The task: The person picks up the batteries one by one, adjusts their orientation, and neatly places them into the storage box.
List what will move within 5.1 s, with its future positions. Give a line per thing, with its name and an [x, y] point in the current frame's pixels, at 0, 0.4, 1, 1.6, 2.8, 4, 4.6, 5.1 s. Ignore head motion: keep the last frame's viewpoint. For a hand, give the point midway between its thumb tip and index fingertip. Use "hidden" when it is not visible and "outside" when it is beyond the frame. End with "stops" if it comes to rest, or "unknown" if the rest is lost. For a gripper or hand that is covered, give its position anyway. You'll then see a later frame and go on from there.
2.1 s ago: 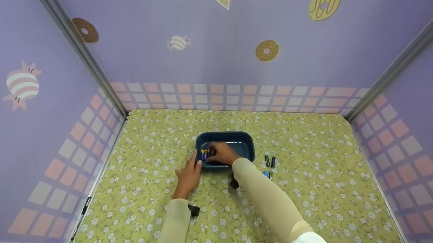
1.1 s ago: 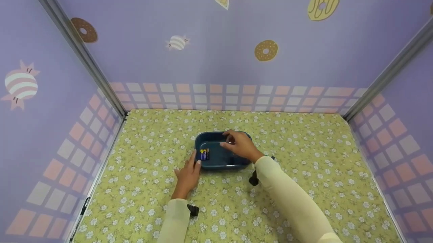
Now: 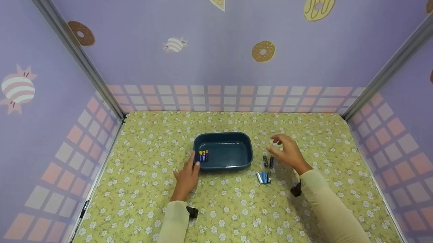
dark blue battery: [271, 162] [271, 162] [272, 162] [271, 162] [270, 159] [252, 145] [239, 140] [227, 140]
right hand: [266, 141] [268, 151] [268, 159] [267, 160] [267, 158] [248, 143] [235, 139] [223, 139]

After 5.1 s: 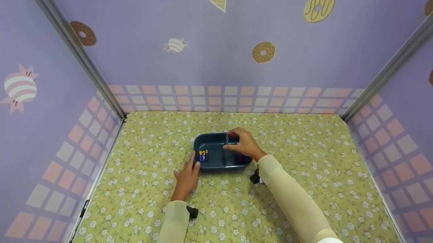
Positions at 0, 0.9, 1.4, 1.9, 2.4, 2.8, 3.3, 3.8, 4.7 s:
dark blue battery: [227, 140] [212, 146] [211, 151] [210, 154] stops
right hand: [223, 139] [209, 144] [207, 149] [207, 151] [207, 152] [206, 153] [207, 152] [208, 144] [249, 137]

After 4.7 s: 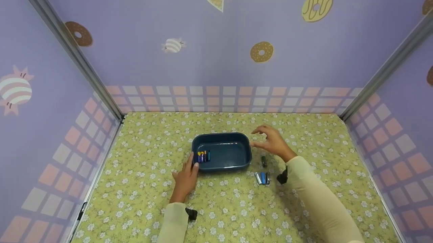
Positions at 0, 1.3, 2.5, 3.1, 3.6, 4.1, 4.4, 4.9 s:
green battery: [264, 161] [264, 161] [264, 161] [263, 158] [258, 151] [250, 143] [242, 141] [230, 139]
right hand: [248, 137] [260, 158] [259, 159] [259, 156] [254, 150] [245, 142] [237, 140] [225, 139]

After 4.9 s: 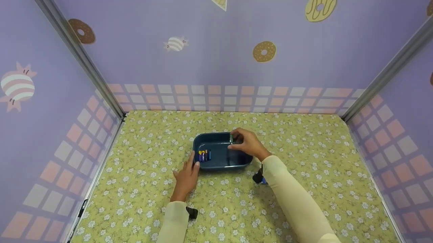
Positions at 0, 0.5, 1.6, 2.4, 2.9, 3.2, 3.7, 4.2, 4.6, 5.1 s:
green battery: [231, 138] [222, 141] [213, 151] [212, 153] stops
right hand: [227, 138] [217, 141] [209, 150] [209, 152] [209, 153] [209, 153] [209, 153] [212, 142] [223, 134] [250, 135]

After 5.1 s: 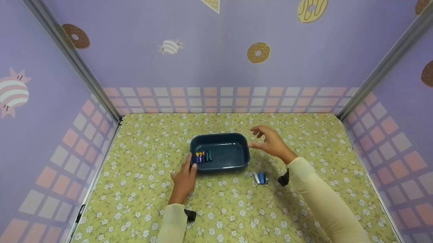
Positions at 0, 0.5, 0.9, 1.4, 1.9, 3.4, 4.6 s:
black and white battery: [266, 178] [266, 178] [266, 178] [266, 178] [266, 177] [263, 173] [249, 155]
right hand: [246, 135] [262, 143] [263, 157] [261, 169] [260, 175] [259, 171] [245, 152]

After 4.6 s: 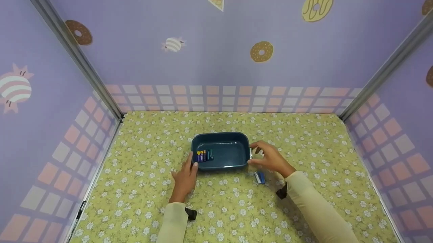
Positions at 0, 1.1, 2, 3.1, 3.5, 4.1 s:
black and white battery: [251, 154] [227, 141] [216, 146] [215, 153] stops
right hand: [246, 152] [222, 140] [212, 144] [211, 152] stops

